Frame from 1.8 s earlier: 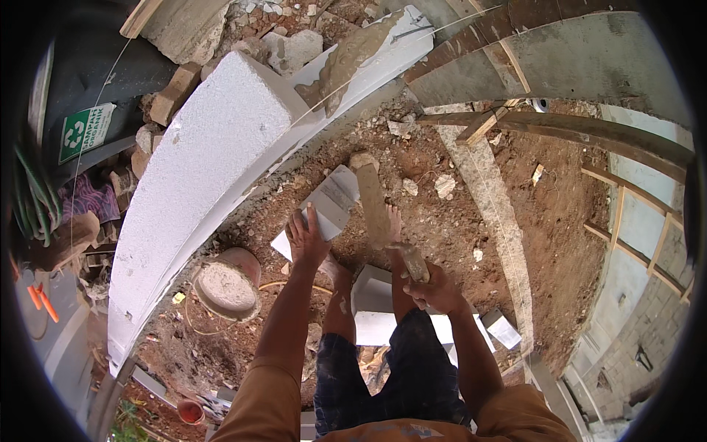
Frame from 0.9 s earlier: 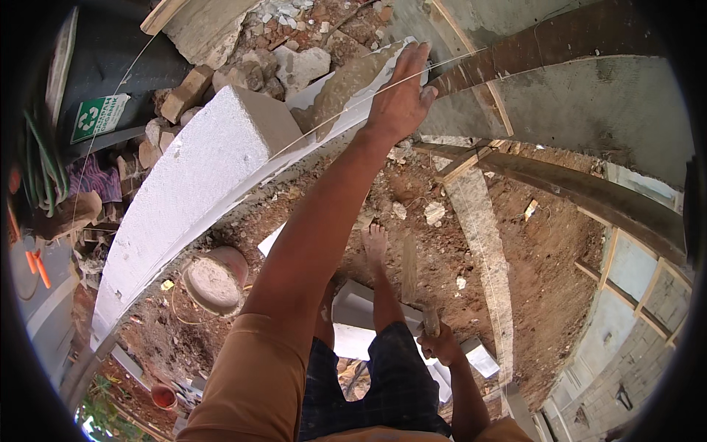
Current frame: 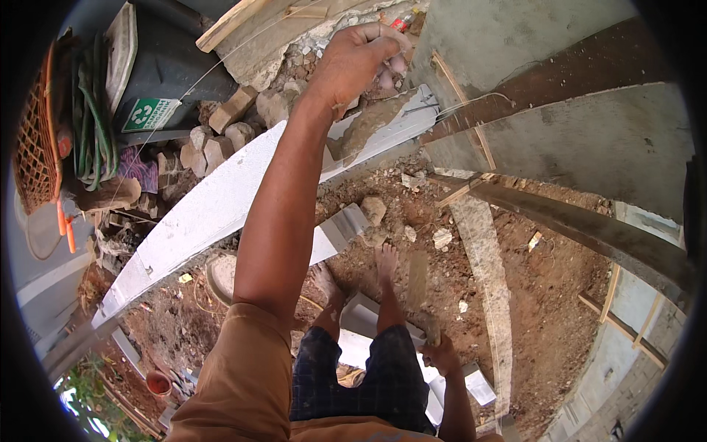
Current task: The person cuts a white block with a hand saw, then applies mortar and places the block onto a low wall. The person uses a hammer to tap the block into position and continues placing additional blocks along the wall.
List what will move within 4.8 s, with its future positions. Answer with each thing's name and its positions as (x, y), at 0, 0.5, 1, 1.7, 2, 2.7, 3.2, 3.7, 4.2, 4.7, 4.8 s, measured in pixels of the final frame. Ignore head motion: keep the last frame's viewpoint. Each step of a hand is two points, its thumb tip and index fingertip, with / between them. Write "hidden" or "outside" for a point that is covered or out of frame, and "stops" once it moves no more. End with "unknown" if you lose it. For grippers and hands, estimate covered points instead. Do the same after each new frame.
mortar trowel with wooden handle: (421, 298) (428, 298) (427, 295) (422, 302) (410, 285) (401, 192) (392, 141) (348, 265) (235, 286) (277, 287) (303, 280)
left hand: (395, 42)/(407, 50) (451, 123)/(443, 122) (449, 122)/(442, 114) (495, 196)/(498, 178) (493, 279)/(490, 255) (333, 357)/(316, 342) (338, 356)/(322, 341) (335, 353)/(326, 343) (333, 352)/(324, 340) (330, 352)/(325, 343) (335, 353)/(329, 344)
right hand: (419, 348)/(423, 340) (424, 347)/(429, 338) (422, 343)/(427, 334) (416, 345)/(421, 334) (413, 338)/(418, 329) (400, 231)/(401, 230) (393, 175)/(382, 174) (349, 310)/(360, 302) (246, 290)/(248, 288) (298, 320)/(308, 301) (325, 329)/(336, 310)

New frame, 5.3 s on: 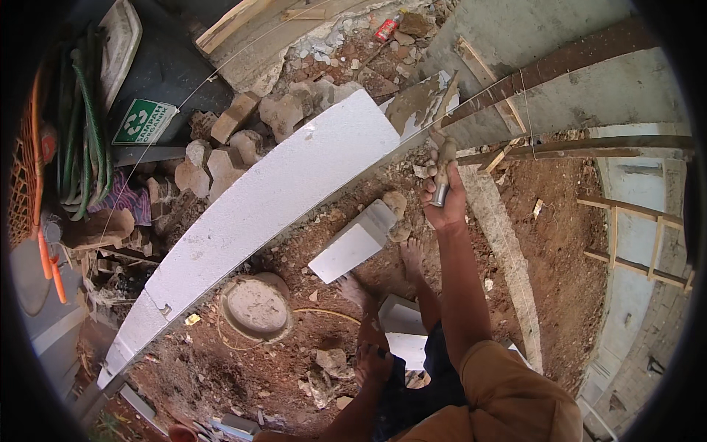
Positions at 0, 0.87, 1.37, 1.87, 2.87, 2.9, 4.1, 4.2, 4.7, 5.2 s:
mortar trowel with wooden handle: (443, 124) (435, 112) (446, 107) (446, 103) (437, 103) (438, 103) (415, 135) (413, 139) (416, 184) (268, 312)
right hand: (455, 161)/(436, 155) (434, 151)/(432, 157) (455, 144)/(450, 151) (456, 137)/(450, 145) (436, 126)/(431, 138) (440, 127)/(435, 140) (422, 182)/(394, 174) (417, 184)/(388, 177) (446, 226)/(427, 246) (308, 315)/(293, 301)

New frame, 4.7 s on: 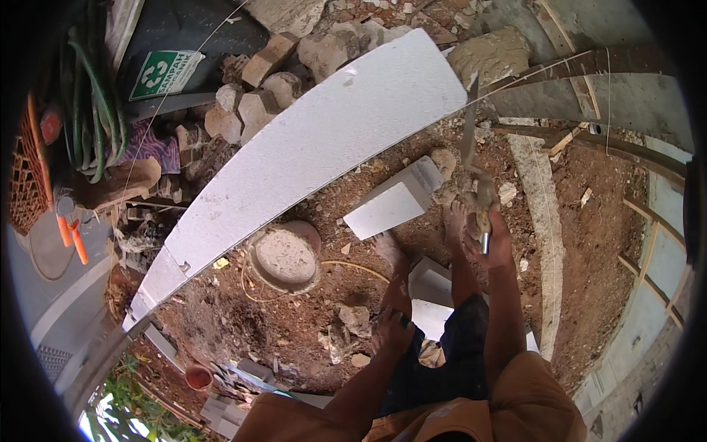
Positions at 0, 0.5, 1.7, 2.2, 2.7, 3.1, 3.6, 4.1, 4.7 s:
mortar trowel with wooden handle: (473, 149) (321, 251) (446, 213) (491, 225) (219, 269) (188, 319) (222, 301) (299, 280) (326, 240)
short cut white block: (393, 200) (393, 200) (382, 204) (352, 269) outside hidden hidden outside outside
left hand: (411, 325)/(402, 315) (417, 324)/(403, 311) (373, 192)/(380, 229) (371, 255)/(326, 276) outside unknown
right hand: (499, 204)/(475, 222) (336, 274)/(322, 258) (476, 288)/(470, 241) (541, 320)/(527, 272) unknown

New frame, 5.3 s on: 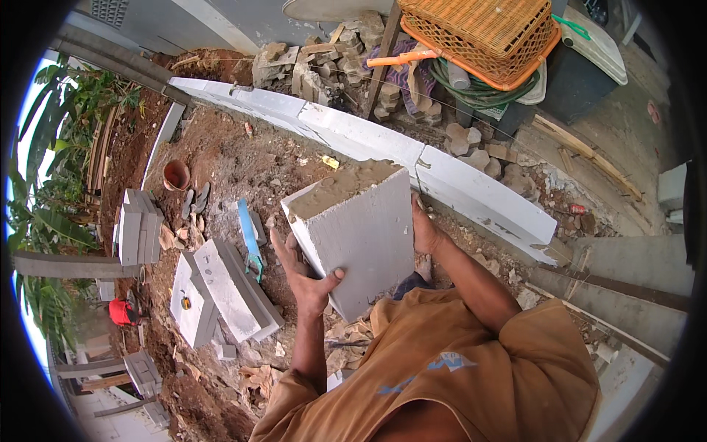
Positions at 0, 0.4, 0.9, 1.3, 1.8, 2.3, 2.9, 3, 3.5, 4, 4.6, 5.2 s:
short cut white block: (356, 236) (437, 198) (481, 226) (488, 233) (575, 237) (591, 232) (577, 243) (577, 244) (578, 238) (580, 217) (572, 230) (567, 240)
left hand: (345, 272)/(274, 230) (399, 183)/(374, 144) (444, 187)/(453, 168) (450, 214)/(467, 217) (370, 255)/(370, 252) (419, 344)/(416, 342) (411, 332)/(404, 328) (410, 331)/(404, 327) (421, 350)/(416, 349) (418, 345)/(410, 342) (420, 358)/(411, 355) (422, 357)/(410, 353)
right hand: (414, 194)/(382, 200) (494, 182)/(478, 175) (513, 247)/(539, 216) (488, 273)/(532, 220) (573, 260)/(594, 212) (595, 253)/(599, 212) (584, 262)/(588, 222) (582, 261)/(587, 223) (586, 256)/(587, 218) (589, 232)/(592, 195) (575, 243)/(580, 208) (567, 254)/(572, 222)

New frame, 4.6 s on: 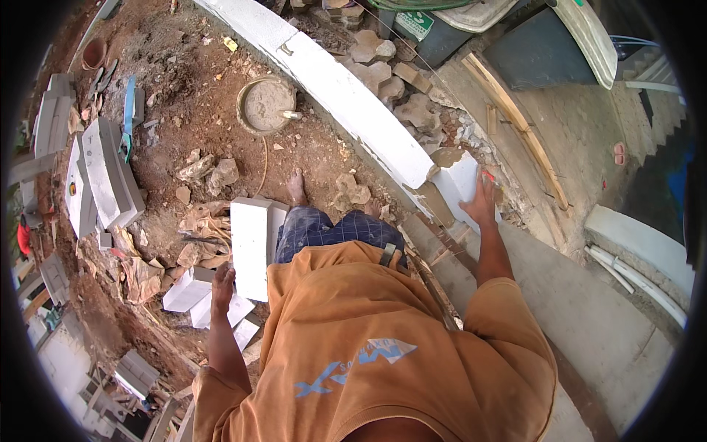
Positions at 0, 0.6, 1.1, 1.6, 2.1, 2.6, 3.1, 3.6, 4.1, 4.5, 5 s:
short cut white block: (462, 188) (451, 197) (444, 201) (445, 201) (446, 206) (445, 209) (447, 210) (447, 211) (452, 211) (450, 210) (444, 211)
left hand: (232, 269)/(229, 263) (235, 268)/(228, 261) (241, 261)/(233, 252) (240, 252)/(235, 243) (322, 193)/(320, 177) (432, 189)/(440, 172) (429, 187)/(437, 172) (428, 187)/(438, 173) (430, 186)/(439, 173) (429, 185)/(440, 172) (430, 187)/(446, 159)
right hand: (461, 205)/(482, 168) (447, 213)/(465, 179) (441, 220)/(457, 185) (440, 221)/(455, 184) (448, 209)/(466, 186) (461, 212)/(471, 212) (462, 212)/(473, 212) (461, 214)/(471, 214) (500, 199)/(516, 202) (481, 200)/(495, 204) (468, 206)/(476, 211)

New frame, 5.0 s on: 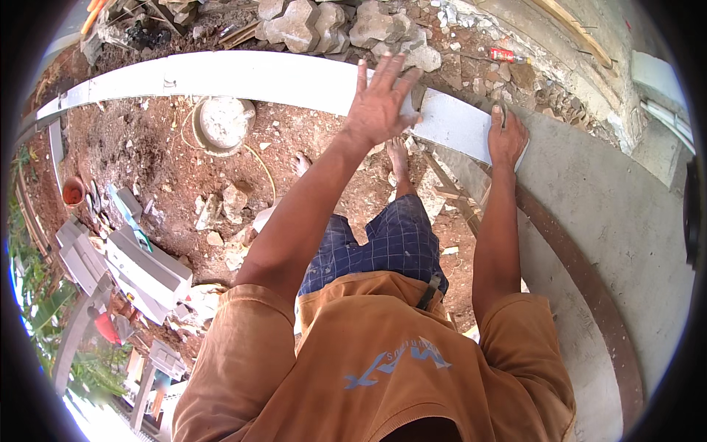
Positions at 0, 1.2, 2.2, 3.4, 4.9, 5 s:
short cut white block: (466, 128) (482, 138) (469, 131) hidden hidden hidden
left hand: (424, 116)/(423, 68) (429, 138)/(461, 106) (282, 241)/(286, 238) (261, 259)/(266, 250) (215, 262)/(218, 258) (214, 261)/(217, 257)
right hand: (493, 109)/(508, 110) (468, 157)/(496, 110) (391, 188)/(407, 168) (291, 178)/(315, 177) (135, 176)/(143, 167) (135, 178)/(141, 168)

